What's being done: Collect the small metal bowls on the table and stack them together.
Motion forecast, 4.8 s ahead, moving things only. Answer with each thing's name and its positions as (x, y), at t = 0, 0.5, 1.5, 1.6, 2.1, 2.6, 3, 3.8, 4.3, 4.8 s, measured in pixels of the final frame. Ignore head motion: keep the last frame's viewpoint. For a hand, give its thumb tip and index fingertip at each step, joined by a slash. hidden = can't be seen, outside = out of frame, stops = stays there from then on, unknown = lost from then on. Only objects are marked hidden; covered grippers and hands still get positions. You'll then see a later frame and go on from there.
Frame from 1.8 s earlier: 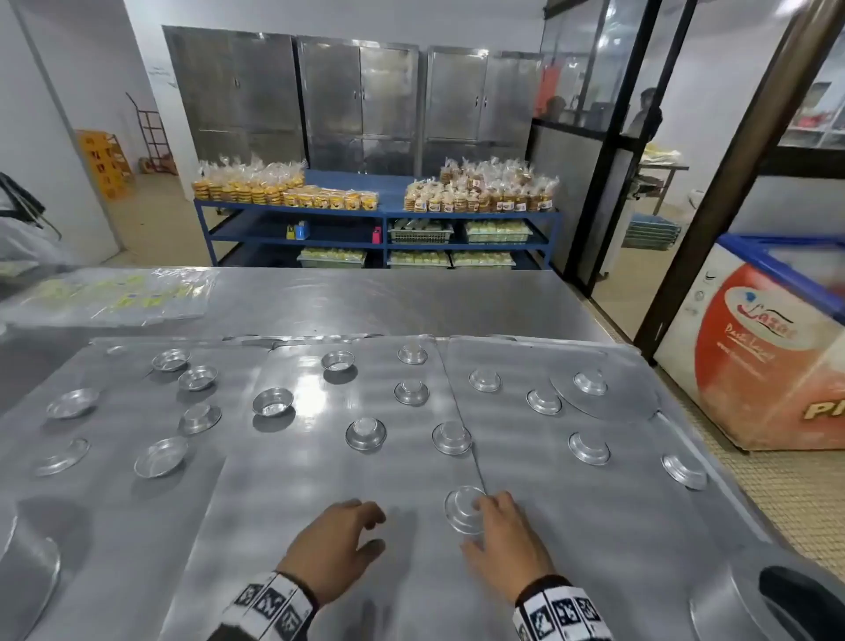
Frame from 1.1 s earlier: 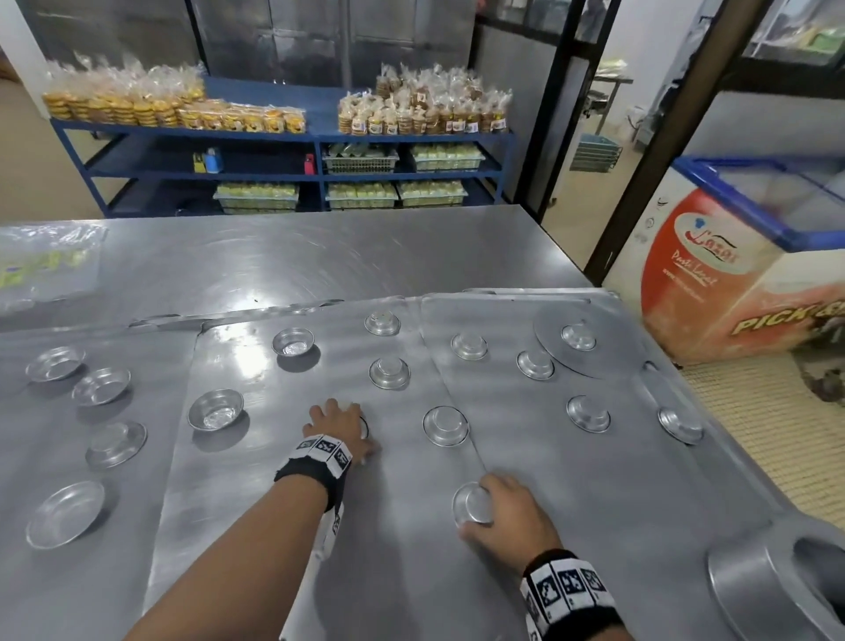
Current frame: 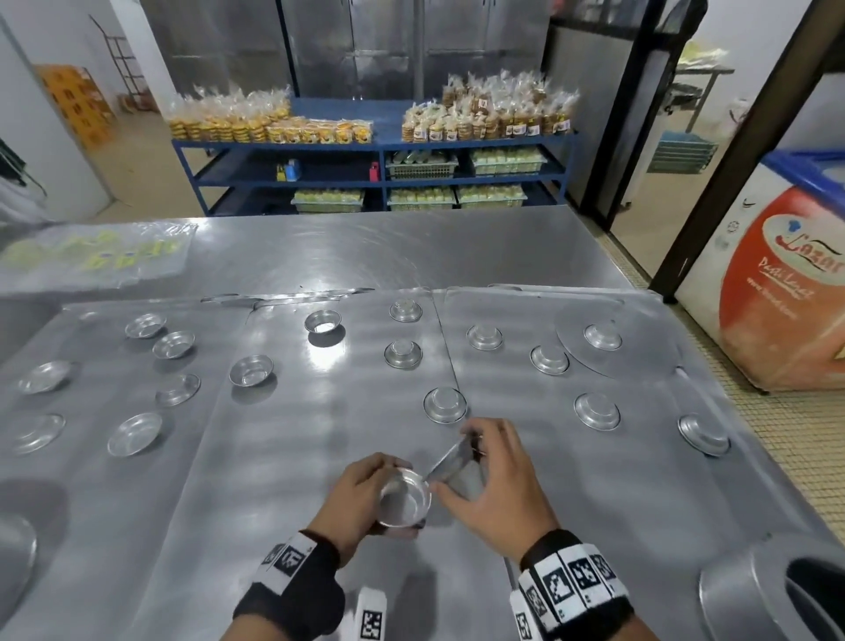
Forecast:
small metal bowl: (403, 498) (393, 528) hidden hidden hidden hidden hidden hidden hidden hidden
small metal bowl: (452, 459) (396, 498) (357, 498) (354, 500) (357, 508) (381, 514) hidden hidden hidden hidden
small metal bowl: (446, 404) (446, 404) (437, 401) (437, 401) (436, 416) (397, 472) (420, 484) (479, 468) (481, 471) (480, 481)
small metal bowl: (597, 411) (597, 411) (597, 411) (597, 411) (597, 411) (597, 411) (597, 411) (589, 410) (582, 414) (534, 425)
left hand: (397, 477)/(411, 479) (405, 499)/(404, 488) (349, 502)/(353, 483) (346, 505)/(350, 483) (353, 508)/(356, 483) (372, 456)/(386, 476) (416, 491)/(422, 472) (476, 465)/(481, 448) (477, 467)/(482, 449) (481, 460)/(483, 462)
right hand: (433, 490)/(455, 434) (395, 537)/(404, 470) (421, 418)/(441, 380) (424, 417)/(442, 393) (428, 435)/(441, 403) (387, 504)/(411, 453) (424, 523)/(436, 475) (578, 432)/(588, 410) (574, 426)/(602, 411) (518, 449)/(553, 405)

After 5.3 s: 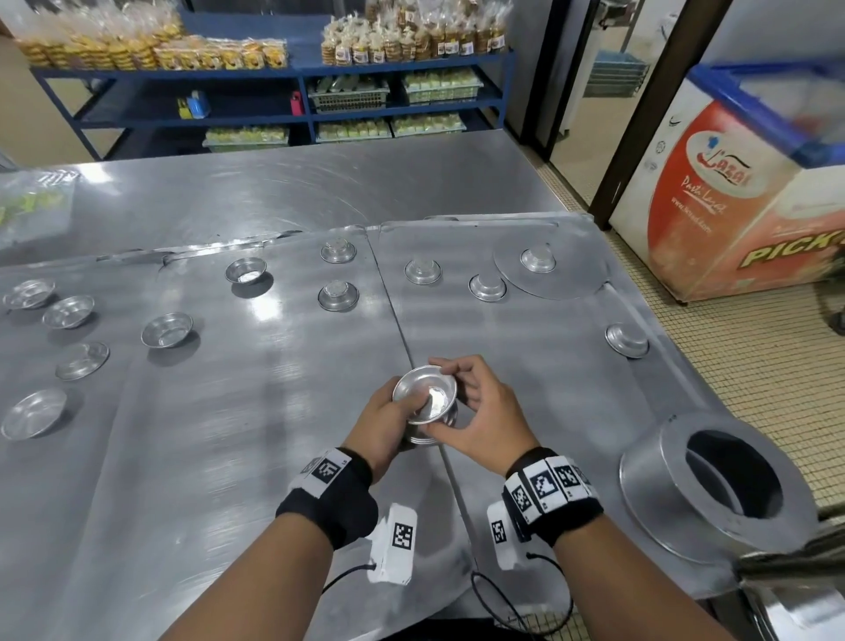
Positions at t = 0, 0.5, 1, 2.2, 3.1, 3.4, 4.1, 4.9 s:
small metal bowl: (425, 394) (433, 411) (446, 391) (448, 383) (426, 403) hidden hidden hidden
small metal bowl: (627, 340) (627, 340) (627, 340) (565, 362) (465, 362) (430, 391) (416, 373) (403, 371)
left hand: (426, 395)/(432, 385) (432, 408)/(432, 394) (439, 393)/(446, 376) (440, 384)/(445, 368) (422, 377)/(428, 384) (430, 378)/(430, 382) (412, 372)/(413, 361) (400, 371)/(400, 357)
right hand: (425, 428)/(447, 378) (443, 448)/(446, 377) (538, 362)/(545, 350) (571, 360)/(586, 345) (450, 390)/(485, 349) (427, 425)/(452, 380) (477, 333)/(480, 313) (478, 311)/(498, 284)

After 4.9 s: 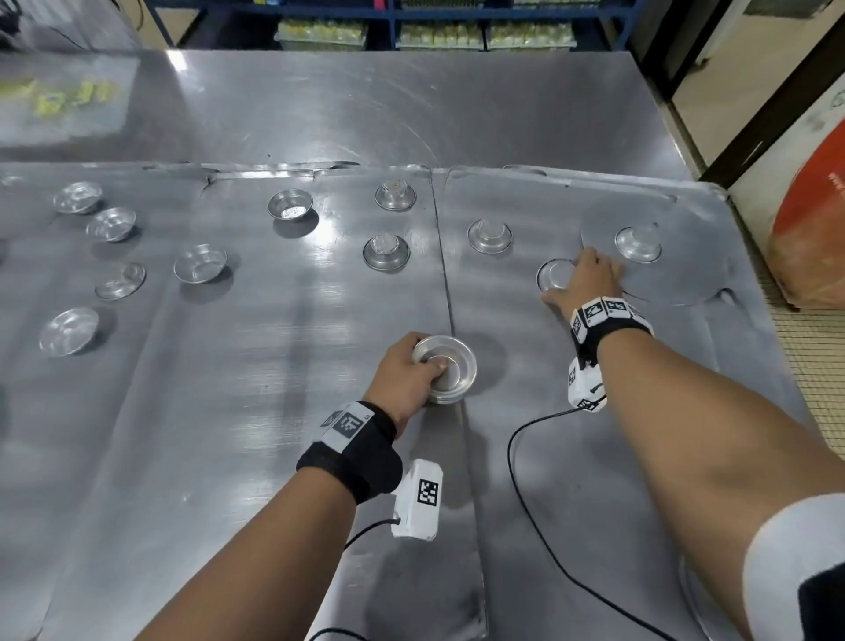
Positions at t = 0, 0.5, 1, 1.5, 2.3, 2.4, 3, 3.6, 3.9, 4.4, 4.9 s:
small metal bowl: (444, 367) (431, 398) (414, 440) hidden hidden hidden hidden hidden hidden hidden hidden
small metal bowl: (557, 276) (516, 317) (436, 390) (435, 396) (493, 355) (501, 346) (507, 340) (481, 375) (461, 398) hidden hidden
small metal bowl: (638, 243) (638, 243) (638, 243) (638, 243) (638, 243) (638, 243) (625, 249) (569, 292) (517, 341) (443, 394) (411, 392)
left hand: (440, 365)/(444, 348) (432, 383)/(435, 366) (425, 348)/(438, 370) (435, 389)/(438, 372) (488, 351)/(489, 340) (495, 344)/(495, 331) (499, 340)/(497, 326) (477, 370)/(479, 355) (463, 362)/(467, 369) (443, 381)/(444, 376) (409, 386)/(413, 371)
right hand: (547, 298)/(580, 268) (497, 338)/(525, 293) (425, 419)/(462, 358) (435, 447)/(459, 356) (607, 297)/(617, 282) (622, 281)/(637, 265) (614, 253)/(660, 233) (548, 308)/(589, 270) (494, 368)/(544, 322) (435, 438)/(474, 384) (432, 430)/(433, 352)

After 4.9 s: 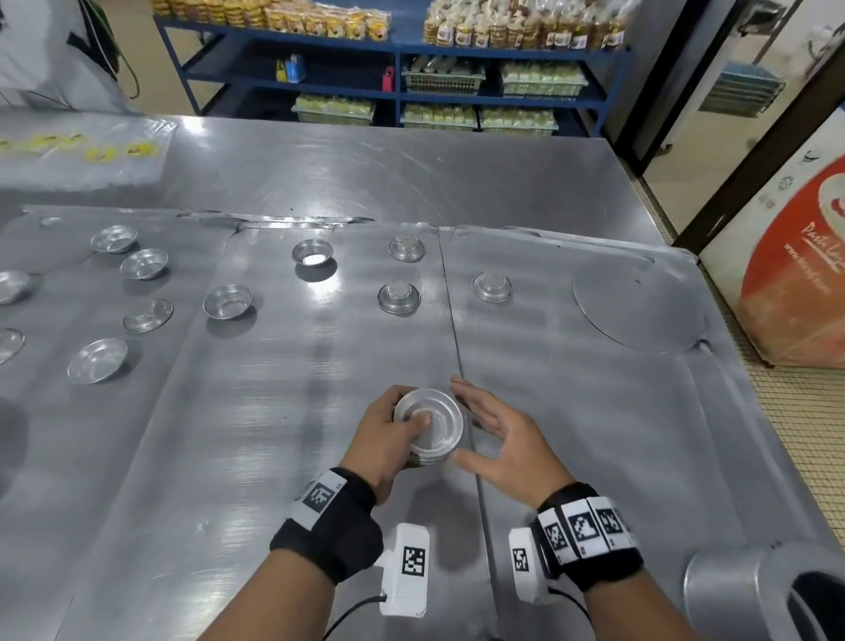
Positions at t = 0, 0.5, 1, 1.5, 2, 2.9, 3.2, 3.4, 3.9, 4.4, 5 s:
small metal bowl: (429, 423) (407, 411) (396, 400) (384, 415) (377, 445) hidden hidden hidden hidden hidden hidden
small metal bowl: (491, 287) (491, 287) (486, 283) (484, 290) (443, 372) (361, 453) (331, 450) (323, 445) (317, 421) (320, 426) (329, 451)
small metal bowl: (399, 297) (399, 297) (399, 297) (399, 297) (399, 297) (399, 297) (399, 297) (399, 297) (394, 296) (392, 312) (351, 397)
left hand: (427, 417)/(430, 404) (404, 410)/(409, 394) (395, 399)/(401, 386) (384, 413)/(391, 397) (380, 438)/(388, 429) (364, 452)/(369, 432) (335, 449)/(338, 435) (326, 444)/(327, 429) (321, 419)/(321, 407) (323, 426)/(325, 411) (301, 395)/(347, 419)
right hand: (450, 458)/(451, 386) (487, 331)/(492, 306) (480, 279)/(497, 292) (470, 306)/(498, 280) (428, 404)/(455, 353) (369, 498)/(370, 409) (392, 439)/(379, 403) (398, 382)/(393, 357) (392, 314)/(409, 276) (386, 328)/(406, 293) (340, 432)/(363, 374)

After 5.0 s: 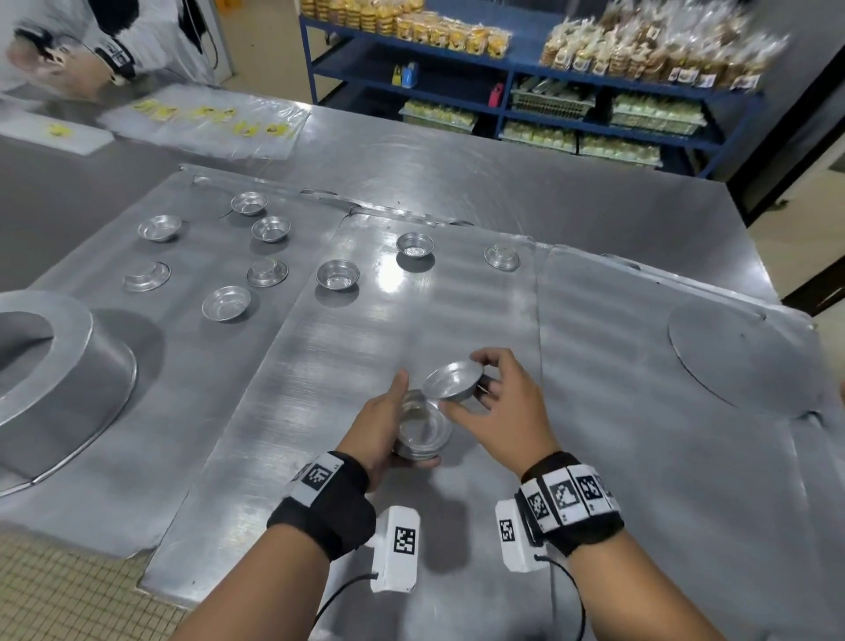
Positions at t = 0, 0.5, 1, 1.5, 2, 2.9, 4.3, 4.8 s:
small metal bowl: (453, 381) (443, 434) (466, 470) (494, 505) (500, 516) hidden hidden (494, 512)
small metal bowl: (338, 275) (338, 275) (338, 275) (338, 275) (338, 275) (338, 275) (321, 312) (270, 353)
small metal bowl: (415, 246) (415, 246) (415, 246) (415, 246) (415, 246) (415, 246) (386, 247) (313, 306)
left hand: (409, 368)/(440, 401) (448, 434)/(454, 422) (463, 466)/(480, 454) (481, 501)/(498, 492) (487, 502)/(496, 492) (346, 326)/(347, 301) (347, 329)/(333, 312) (267, 302)/(290, 332)
right hand: (439, 410)/(469, 362) (435, 473)/(453, 405) (480, 476)/(477, 462) (512, 511)/(506, 500) (521, 521)/(517, 519) (376, 322)/(393, 309) (368, 260)/(399, 236) (280, 331)/(324, 280)

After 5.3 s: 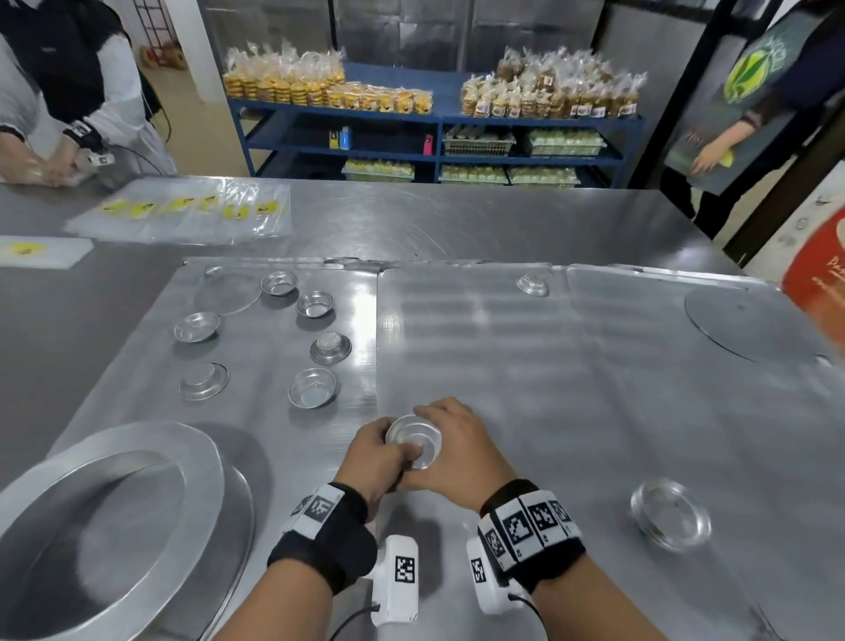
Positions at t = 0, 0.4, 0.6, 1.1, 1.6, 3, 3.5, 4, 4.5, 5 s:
small metal bowl: (413, 440) (423, 446) (432, 434) (455, 390) (453, 383) (380, 452) hidden hidden hidden hidden
small metal bowl: (532, 284) (532, 284) (532, 284) (532, 284) (528, 281) (390, 404) (341, 447) (318, 468) (302, 482) (297, 490)
left hand: (421, 452)/(419, 432) (412, 459)/(424, 429) (422, 445)/(432, 417) (447, 401)/(453, 377) (446, 394)/(451, 371) (362, 384)/(388, 408) (338, 452)/(342, 431) (311, 470)/(314, 450) (297, 485)/(297, 463) (293, 496)/(293, 474)
right hand: (397, 478)/(412, 407) (454, 476)/(436, 406) (471, 413)/(469, 380) (526, 318)/(534, 306) (518, 293)/(526, 280) (381, 436)/(403, 383) (343, 491)/(352, 424) (362, 452)/(351, 412) (324, 404)/(322, 355) (305, 425)/(314, 378)

